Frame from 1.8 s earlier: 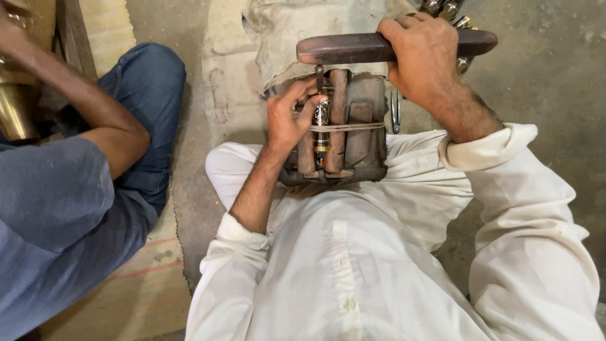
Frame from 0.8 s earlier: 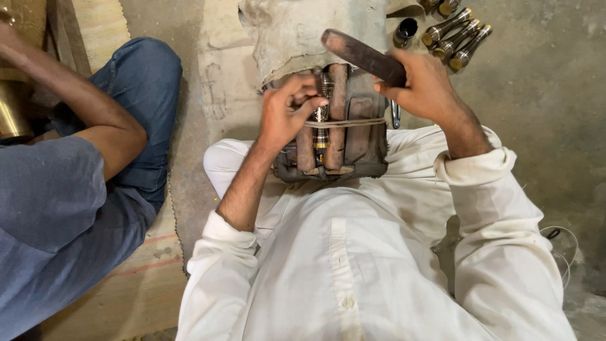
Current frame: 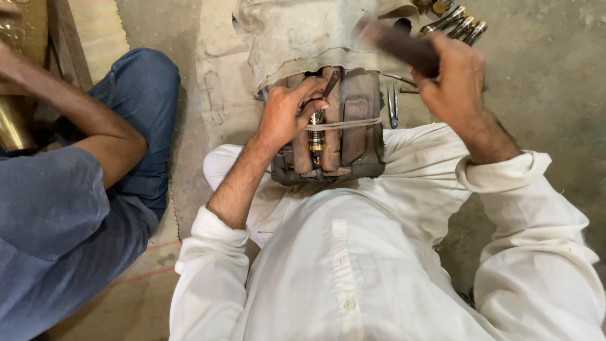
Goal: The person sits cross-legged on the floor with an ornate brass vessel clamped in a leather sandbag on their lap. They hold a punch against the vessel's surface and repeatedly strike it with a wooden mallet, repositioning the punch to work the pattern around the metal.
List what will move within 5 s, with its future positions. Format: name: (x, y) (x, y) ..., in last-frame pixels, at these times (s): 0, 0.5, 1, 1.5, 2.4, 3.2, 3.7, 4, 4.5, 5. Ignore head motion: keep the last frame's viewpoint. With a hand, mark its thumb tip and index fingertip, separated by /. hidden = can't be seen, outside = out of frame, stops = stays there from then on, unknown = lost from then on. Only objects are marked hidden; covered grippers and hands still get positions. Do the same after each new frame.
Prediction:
dark wooden mallet stick: (426, 58) (430, 61) (424, 53) (442, 37) (440, 50) (344, 63) (329, 75) (374, 54) (386, 61) (380, 17)
small dark metal punch: (329, 87) (328, 89) (328, 84) (330, 85) (332, 89) (271, 101) (271, 109) (295, 94) (309, 85) (311, 82)
left hand: (327, 105)/(324, 84) (324, 104)/(322, 82) (326, 102)/(321, 79) (325, 100)/(324, 77) (325, 103)/(329, 83) (287, 111)/(277, 100) (287, 123)/(277, 109) (307, 107)/(298, 90) (317, 99)/(304, 83) (319, 95)/(308, 79)
right hand: (418, 70)/(420, 53) (426, 69)/(426, 47) (421, 63)/(419, 47) (418, 54)/(431, 39) (422, 67)/(439, 51) (326, 83)/(336, 69) (305, 95)/(327, 73) (354, 79)/(369, 73) (379, 81)/(385, 48) (387, 33)/(378, 7)

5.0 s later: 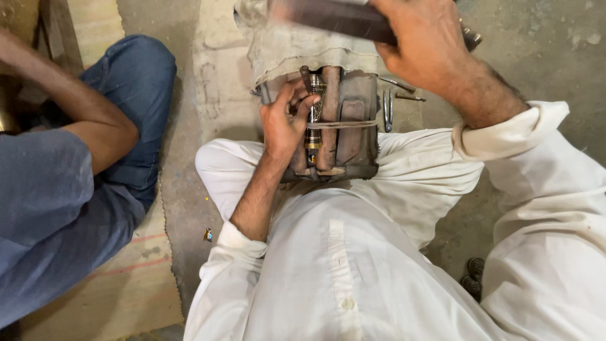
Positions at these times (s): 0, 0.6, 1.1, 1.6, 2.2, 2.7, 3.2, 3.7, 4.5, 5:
dark wooden mallet stick: (377, 24) (385, 45) (377, 43) (370, 40) (371, 13) (371, 21) (378, 15) (380, 22) (376, 37) (382, 62)
small dark metal punch: (308, 82) (308, 85) (307, 83) (308, 81) (309, 79) (309, 79) (306, 79) (306, 79) (303, 86) (324, 81)
left hand: (315, 95)/(305, 79) (315, 95)/(304, 83) (314, 95)/(303, 77) (313, 94)/(302, 74) (312, 95)/(305, 77) (312, 96)/(305, 77) (311, 97)/(301, 79) (310, 99)/(302, 81) (308, 100)/(299, 83) (321, 97)/(321, 75)
right hand: (383, 40)/(375, 14) (381, 52)/(377, 39) (375, 51)/(371, 27) (367, 53)/(358, 30) (364, 34)/(369, 9) (369, 42)/(371, 13) (378, 36)/(378, 9) (386, 38)/(380, 12) (381, 49)/(377, 29) (374, 84)/(387, 67)

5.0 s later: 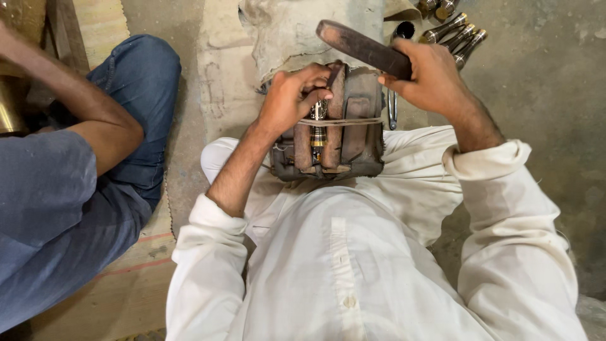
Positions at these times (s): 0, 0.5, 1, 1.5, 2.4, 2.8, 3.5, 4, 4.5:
dark wooden mallet stick: (388, 60) (422, 65) (438, 48) (429, 58) (443, 47) (430, 64) (425, 85) (388, 131) (384, 124)
small dark metal punch: (332, 79) (337, 77) (338, 75) (339, 74) (340, 76) (340, 77) (339, 80) (278, 63) (314, 71)
left hand: (329, 94)/(329, 73) (333, 94)/(333, 72) (332, 93)/(333, 67) (334, 91)/(334, 66) (335, 89)/(338, 66) (333, 92)/(338, 70) (327, 93)/(334, 74) (294, 82)/(283, 66) (323, 87)/(312, 69)
right hand: (381, 81)/(393, 64) (419, 76)/(422, 57) (417, 65)/(432, 51) (427, 70)/(430, 55) (420, 67)/(438, 56) (419, 77)/(432, 61) (426, 95)/(427, 73) (375, 135)/(372, 130) (369, 134)/(370, 128)

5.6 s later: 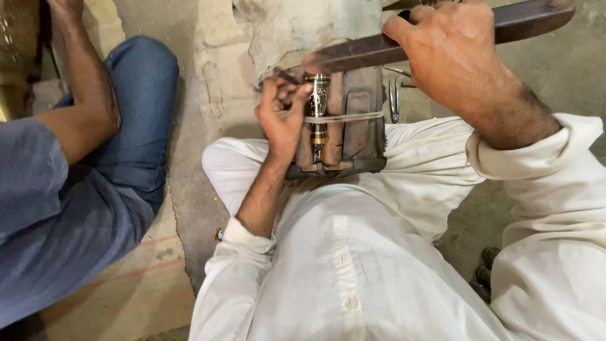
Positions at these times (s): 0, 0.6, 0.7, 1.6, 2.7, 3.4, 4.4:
dark wooden mallet stick: (438, 41) (397, 85) (397, 91) (420, 116) (421, 123) (452, 114) (402, 70)
small dark metal punch: (289, 79) (317, 66) (328, 70) (352, 85) (353, 88) (356, 84) (307, 70)
left hand: (306, 84)/(293, 79) (325, 84)/(320, 60) (328, 87)/(328, 60) (335, 97)/(347, 78) (322, 93)/(349, 80) (327, 83)/(355, 74) (320, 80)/(305, 68)
right hand: (410, 44)/(402, 30) (387, 112)/(389, 93) (387, 119)/(386, 95) (403, 122)/(424, 104) (419, 134)/(424, 110) (425, 115)/(446, 105) (389, 87)/(398, 68)

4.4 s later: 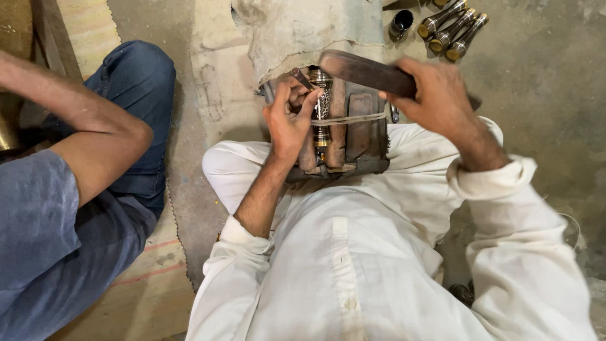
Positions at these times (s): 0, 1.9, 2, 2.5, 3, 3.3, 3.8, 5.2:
dark wooden mallet stick: (399, 81) hidden (392, 26) (413, 33) (408, 31) (406, 27) (403, 29) (415, 45)

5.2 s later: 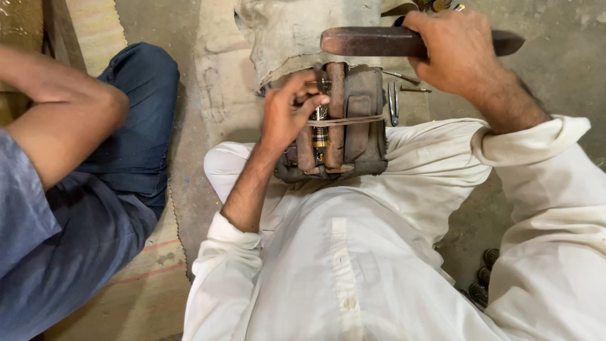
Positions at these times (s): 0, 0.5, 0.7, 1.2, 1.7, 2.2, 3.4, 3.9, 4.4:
dark wooden mallet stick: (421, 43) (419, 28) (416, 53) (417, 47) (414, 38) (417, 25) (331, 73) (399, 97) (433, 110)
small dark metal punch: (320, 83) (324, 87) (323, 87) (324, 85) (324, 85) (325, 86) (269, 94) (335, 89) (339, 91)
left hand: (323, 98)/(314, 75) (325, 101)/(320, 75) (324, 102)/(317, 78) (325, 101)/(318, 76) (323, 98)/(318, 75) (326, 100)/(319, 76) (286, 110)/(276, 94) (330, 109)/(333, 84) (333, 110)/(336, 83)
right hand: (417, 53)/(412, 33) (409, 52)/(416, 35) (414, 61)/(409, 42) (406, 55)/(408, 40) (406, 48)/(411, 31) (407, 49)/(415, 29) (312, 97)/(322, 75) (377, 110)/(380, 101) (402, 123)/(417, 105)

